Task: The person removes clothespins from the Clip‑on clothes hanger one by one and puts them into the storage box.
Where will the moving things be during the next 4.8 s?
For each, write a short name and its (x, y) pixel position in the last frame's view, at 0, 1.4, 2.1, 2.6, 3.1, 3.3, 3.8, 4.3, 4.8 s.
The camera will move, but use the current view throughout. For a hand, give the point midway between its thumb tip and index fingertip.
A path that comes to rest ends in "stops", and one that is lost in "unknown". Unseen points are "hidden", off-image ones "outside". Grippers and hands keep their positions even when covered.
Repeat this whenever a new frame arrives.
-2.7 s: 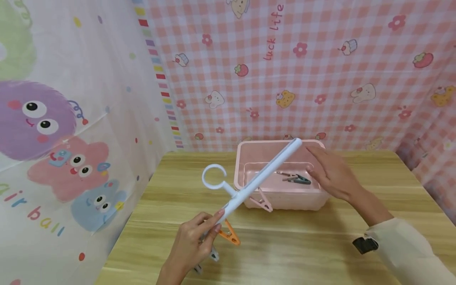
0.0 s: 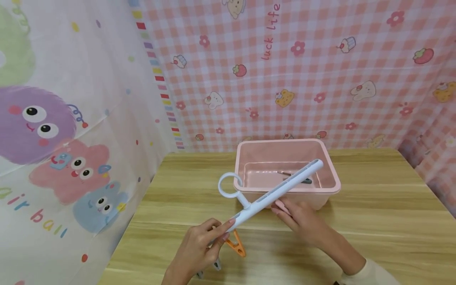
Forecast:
right hand: (269, 207) (270, 210) (268, 211) (269, 207) (278, 202) (278, 202) (273, 204) (269, 209) (268, 212)

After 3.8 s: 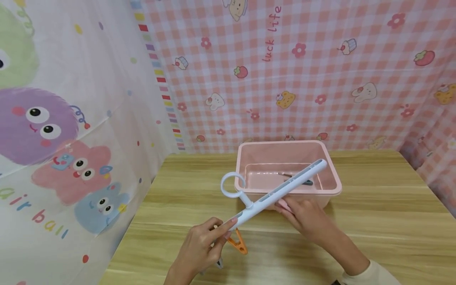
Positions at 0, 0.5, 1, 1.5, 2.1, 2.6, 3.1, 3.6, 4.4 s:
right hand: (274, 205) (270, 210) (269, 214) (271, 214) (274, 206) (279, 203) (275, 204) (271, 210) (271, 214)

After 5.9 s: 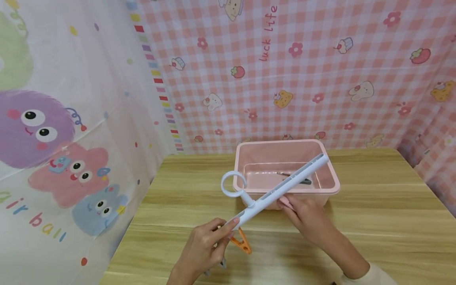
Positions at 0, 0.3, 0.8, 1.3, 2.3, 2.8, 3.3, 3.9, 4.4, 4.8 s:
light blue clip hanger: (255, 208) (255, 208) (255, 210) (254, 210) (240, 202) stops
pink clothespin: (285, 202) (285, 201) (285, 201) (285, 201) (303, 164) (295, 139) (297, 137) (295, 137) (289, 177) (289, 177)
gray clothespin: (207, 273) (207, 272) (206, 276) (206, 279) (197, 273) stops
left hand: (235, 222) (234, 223) (235, 224) (235, 225) (223, 218) stops
right hand: (276, 201) (280, 202) (281, 194) (281, 196) (297, 168) (289, 144) (294, 142) (292, 143) (290, 139) (293, 134)

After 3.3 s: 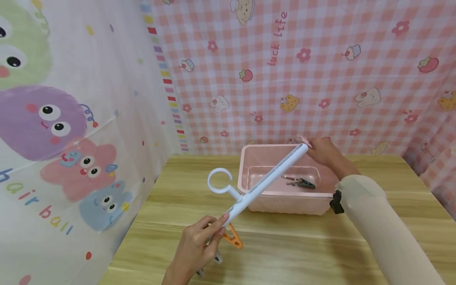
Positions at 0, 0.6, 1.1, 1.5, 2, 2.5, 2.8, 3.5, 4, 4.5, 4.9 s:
light blue clip hanger: (244, 202) (244, 202) (246, 202) (246, 203) (249, 203) (256, 211) (259, 216) (266, 221) (278, 224) (296, 219) (321, 209)
pink clothespin: (304, 140) (303, 140) (296, 178) stops
gray clothespin: (201, 273) (201, 272) (202, 273) (203, 273) (202, 272) (197, 274) hidden hidden hidden (218, 241) (234, 216)
left hand: (227, 218) (227, 219) (229, 218) (230, 218) (230, 220) (234, 224) (235, 228) (242, 230) (249, 230) (228, 205) (214, 195)
right hand: (299, 146) (297, 146) (296, 142) (299, 137) (293, 133) (267, 201) (268, 213) (274, 217) (287, 221) (306, 219) (330, 214)

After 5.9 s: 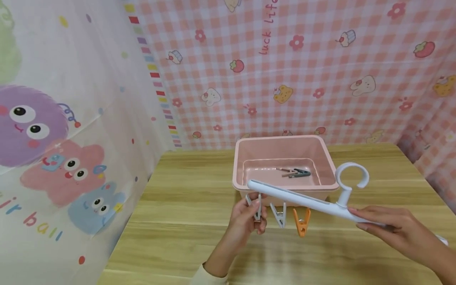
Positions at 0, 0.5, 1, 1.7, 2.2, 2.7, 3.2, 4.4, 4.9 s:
light blue clip hanger: (340, 211) (342, 214) (343, 214) (347, 215) (347, 215) (347, 215) (349, 216) (348, 216) (346, 214)
gray clothespin: (255, 209) (252, 203) (252, 203) (252, 202) (251, 201) (251, 201) (251, 201) (251, 199) (249, 196)
right hand: (348, 214) (350, 218) (353, 219) stops

